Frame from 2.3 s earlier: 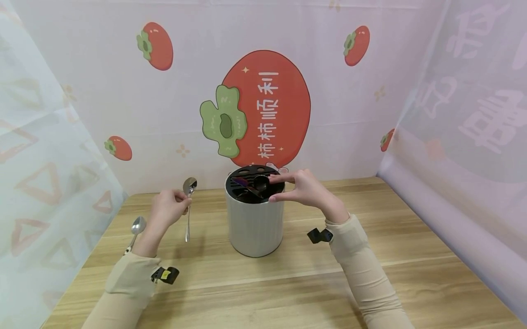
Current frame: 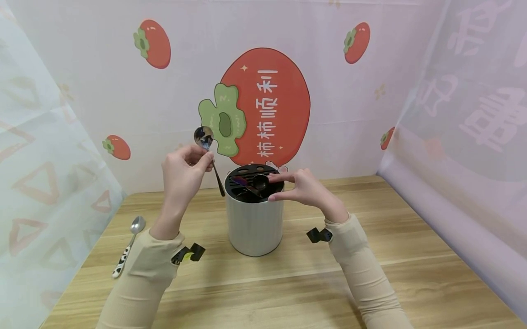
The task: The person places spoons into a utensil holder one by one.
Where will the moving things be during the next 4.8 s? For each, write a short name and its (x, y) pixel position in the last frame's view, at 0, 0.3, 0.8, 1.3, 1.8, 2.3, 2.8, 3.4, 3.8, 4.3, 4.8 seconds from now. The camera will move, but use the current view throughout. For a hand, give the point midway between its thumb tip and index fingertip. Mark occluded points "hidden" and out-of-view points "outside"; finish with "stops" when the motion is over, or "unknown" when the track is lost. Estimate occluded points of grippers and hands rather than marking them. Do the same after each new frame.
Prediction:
plain silver spoon: (213, 164) (215, 160) (225, 162) (228, 170) (228, 174) (231, 181) hidden hidden hidden hidden hidden
left hand: (210, 155) (212, 150) (223, 155) (227, 163) (224, 167) (227, 173) (211, 168) (189, 180) (181, 188) (167, 200) (155, 212)

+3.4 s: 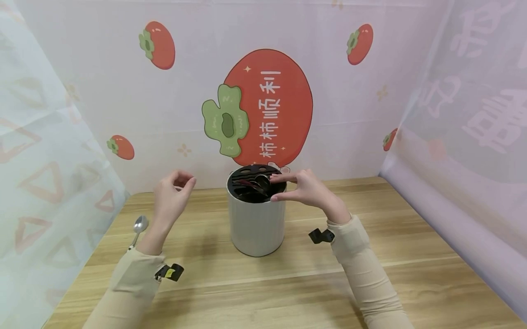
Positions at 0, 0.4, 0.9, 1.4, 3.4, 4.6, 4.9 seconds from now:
left hand: (193, 180) (184, 188) (170, 199) (158, 211) (128, 241) (132, 241) (134, 242)

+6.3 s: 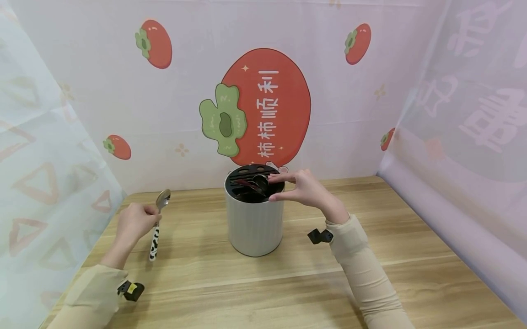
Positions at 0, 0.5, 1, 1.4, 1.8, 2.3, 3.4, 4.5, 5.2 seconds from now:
spoon with cow-print handle: (157, 225) (167, 216) (177, 206) (185, 197) (193, 190) (198, 180) (210, 162) (222, 160) (225, 167)
left hand: (157, 220) (166, 210) (176, 199) (185, 192) (191, 184) (197, 174) (207, 155) (218, 152) (220, 158)

